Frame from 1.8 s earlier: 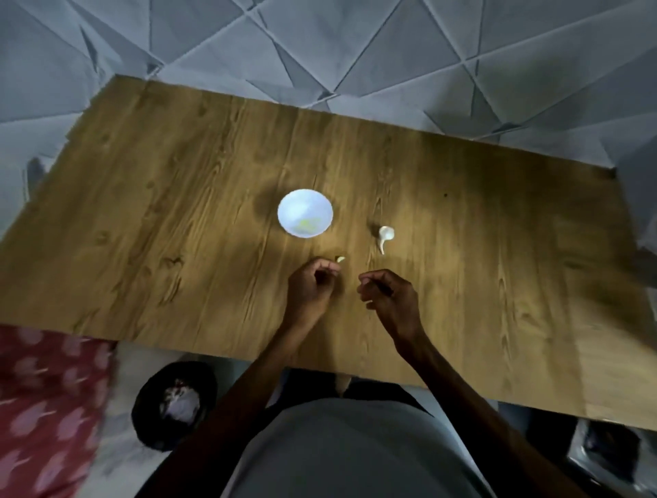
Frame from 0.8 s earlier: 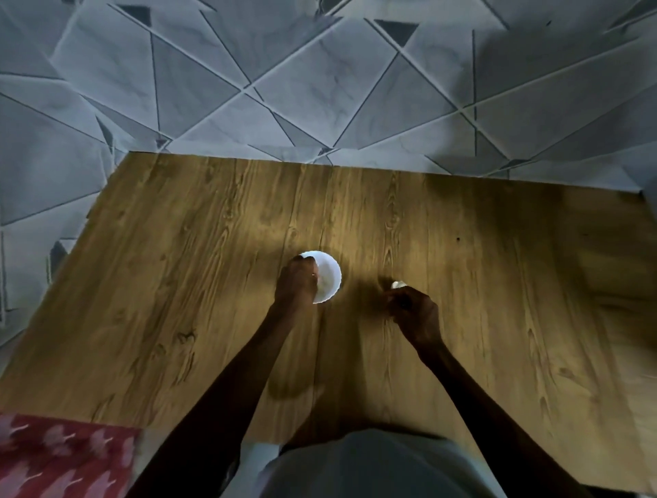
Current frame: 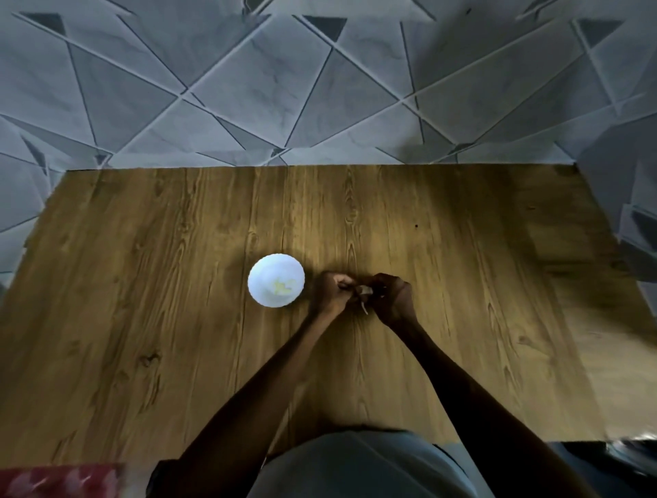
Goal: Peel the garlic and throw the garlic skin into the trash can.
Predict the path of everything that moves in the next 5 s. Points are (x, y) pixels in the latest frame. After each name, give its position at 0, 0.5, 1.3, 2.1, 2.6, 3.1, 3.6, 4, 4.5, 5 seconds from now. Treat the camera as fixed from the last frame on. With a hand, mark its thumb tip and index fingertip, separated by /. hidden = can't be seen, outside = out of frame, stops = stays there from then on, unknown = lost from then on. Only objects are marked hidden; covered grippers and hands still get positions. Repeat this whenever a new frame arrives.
white garlic bulb with stem: (363, 292) (362, 293) (355, 295) (354, 295) (355, 295) (351, 288) (344, 296) stops
small garlic clove: hidden hidden hidden hidden hidden (382, 293) (391, 315) hidden hidden hidden
left hand: (357, 289)/(355, 285) (360, 292)/(355, 282) (352, 292)/(354, 287) (350, 302)/(353, 293) (351, 298)/(355, 292) (355, 288)/(353, 285) (340, 298)/(336, 293) (344, 333)/(337, 313) (344, 336)/(343, 315) (350, 339)/(348, 321)
right hand: (361, 286)/(363, 287) (361, 290)/(361, 286) (352, 294)/(356, 295) (353, 296)/(362, 285) (361, 294)/(361, 290) (377, 297)/(377, 295) (376, 316)/(371, 314) (374, 332)/(376, 325) (377, 346)/(378, 316) (383, 330)/(382, 325)

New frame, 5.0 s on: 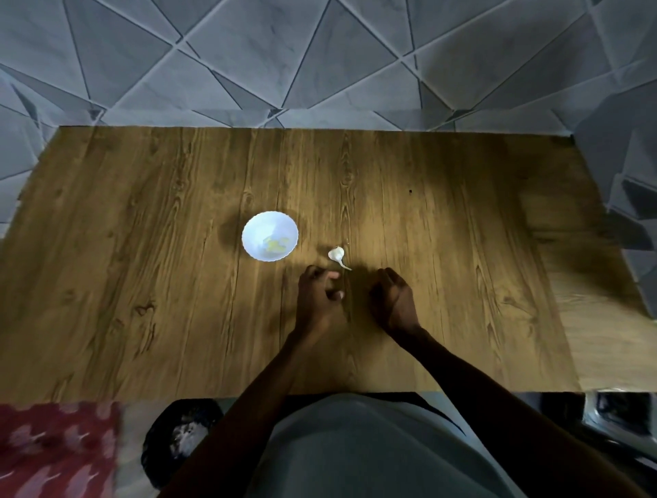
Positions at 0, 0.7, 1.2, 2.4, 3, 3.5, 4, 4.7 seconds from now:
small garlic clove: hidden hidden hidden (351, 276) (347, 283) (353, 281) (357, 289) (352, 288)
left hand: (341, 296)/(340, 278) (338, 295)/(336, 276) (340, 298)/(337, 278) (351, 274)/(351, 274) (341, 284)/(347, 282) (344, 283)/(350, 276) (353, 288)/(359, 283) (344, 289)/(350, 285)
right hand: (373, 287)/(372, 283) (370, 313)/(369, 289) (374, 280)/(372, 271) (356, 274)/(359, 275) (355, 277)/(355, 279) (367, 284)/(361, 283) (361, 288)/(363, 290) (356, 284)/(356, 290)

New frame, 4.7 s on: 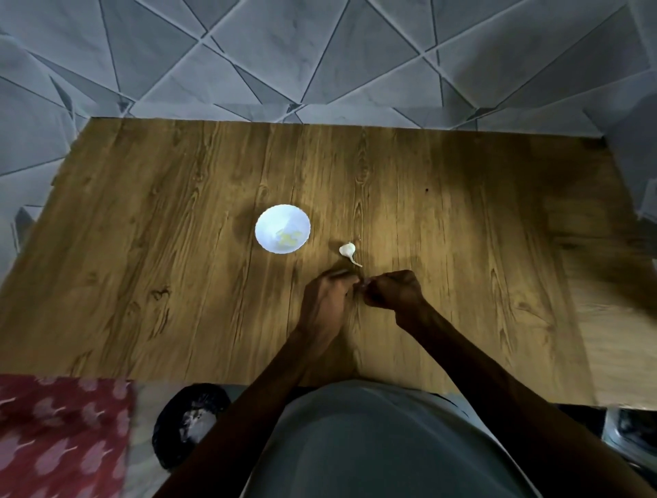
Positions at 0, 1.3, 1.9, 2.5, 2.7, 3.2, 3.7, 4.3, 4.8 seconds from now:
small garlic clove: (361, 284) (351, 277) (351, 272) (348, 276) stops
left hand: (353, 285)/(359, 281) (341, 275)/(349, 271) (343, 269)/(348, 265) (341, 281)/(343, 274) (341, 278)/(343, 271) (344, 282)/(345, 278) (343, 282)/(345, 277) (344, 273)/(349, 271) (343, 284)/(349, 276)
right hand: (365, 281)/(365, 286) (363, 280)/(357, 278) (356, 283)/(350, 278) (354, 277)/(351, 275) (361, 277)/(355, 277) stops

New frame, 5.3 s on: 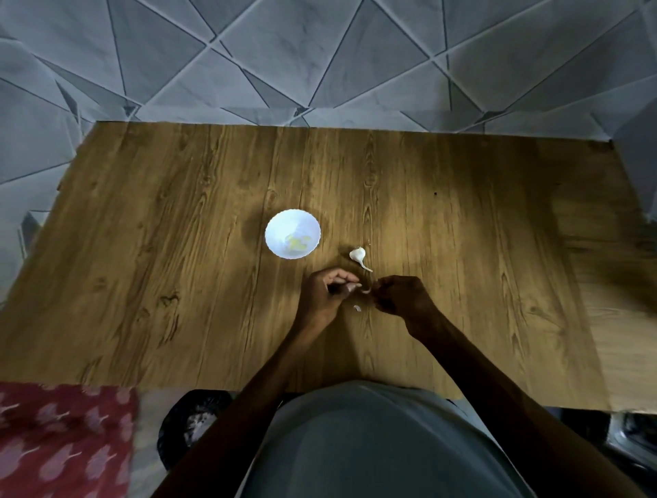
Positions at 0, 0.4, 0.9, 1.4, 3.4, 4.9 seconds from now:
small garlic clove: (357, 285) (351, 287) (336, 279) (336, 280) hidden (320, 245)
left hand: (353, 285)/(356, 282) (341, 289)/(344, 286) (330, 279)/(330, 273) (326, 293)/(331, 288) (146, 466)/(159, 453) (308, 251)/(316, 246)
right hand: (378, 289)/(372, 288) (374, 294)/(368, 293) (382, 299)/(374, 283) (361, 306)/(357, 310) (152, 454)/(157, 459) (371, 268)/(366, 266)

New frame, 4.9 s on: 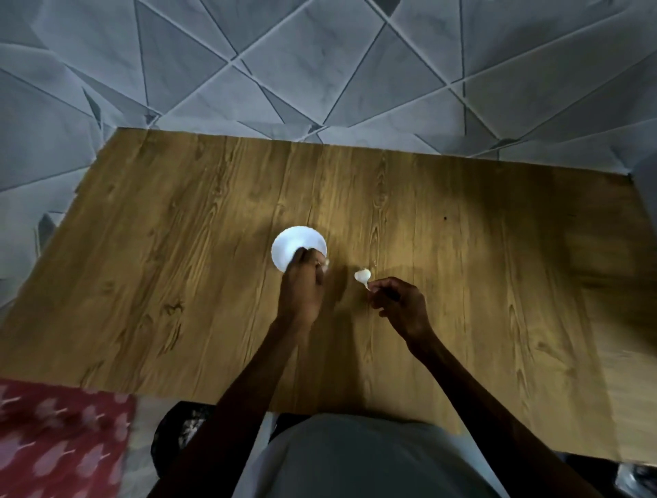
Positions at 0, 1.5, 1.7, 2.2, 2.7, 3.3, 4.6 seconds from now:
left hand: (313, 271)/(322, 266) (355, 274)/(357, 264) (358, 272)/(359, 265) (360, 275)/(359, 267) (360, 280)/(360, 271) (355, 276)/(358, 270) (360, 270)/(355, 268)
right hand: (376, 291)/(370, 289) (364, 273)/(364, 269) (365, 272)/(366, 267) (368, 274)/(371, 268) (368, 275)/(372, 271) (366, 276)/(369, 273) (383, 288)/(381, 292)

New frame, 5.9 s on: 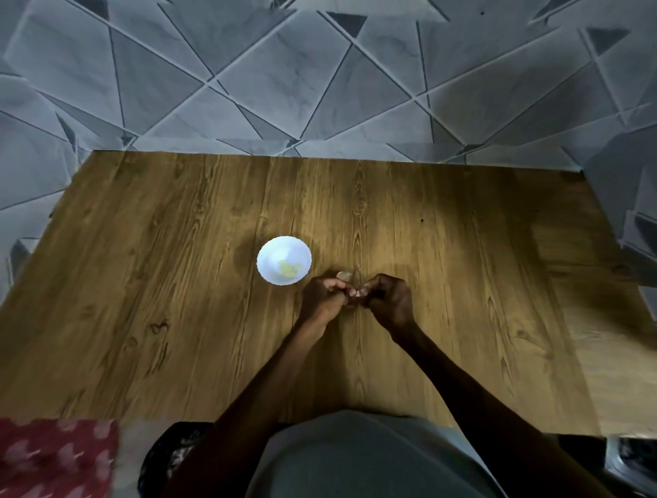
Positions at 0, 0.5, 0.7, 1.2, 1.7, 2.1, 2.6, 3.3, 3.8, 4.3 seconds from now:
left hand: (350, 293)/(352, 288) (346, 299)/(351, 293) (348, 292)/(350, 296) (350, 288)/(357, 285) (367, 291)/(368, 285) (359, 289)/(365, 288) (358, 291)/(360, 288) (349, 295)/(349, 290) (348, 289)/(351, 288) (357, 287)/(358, 289)
right hand: (362, 293)/(363, 292) (364, 291)/(360, 293) (359, 297)/(358, 296) (370, 289)/(368, 289) (372, 296)/(370, 295) (370, 281)/(370, 283) (370, 285)/(367, 283) (369, 291)/(363, 292) (358, 292)/(358, 289) (364, 293)/(362, 292)

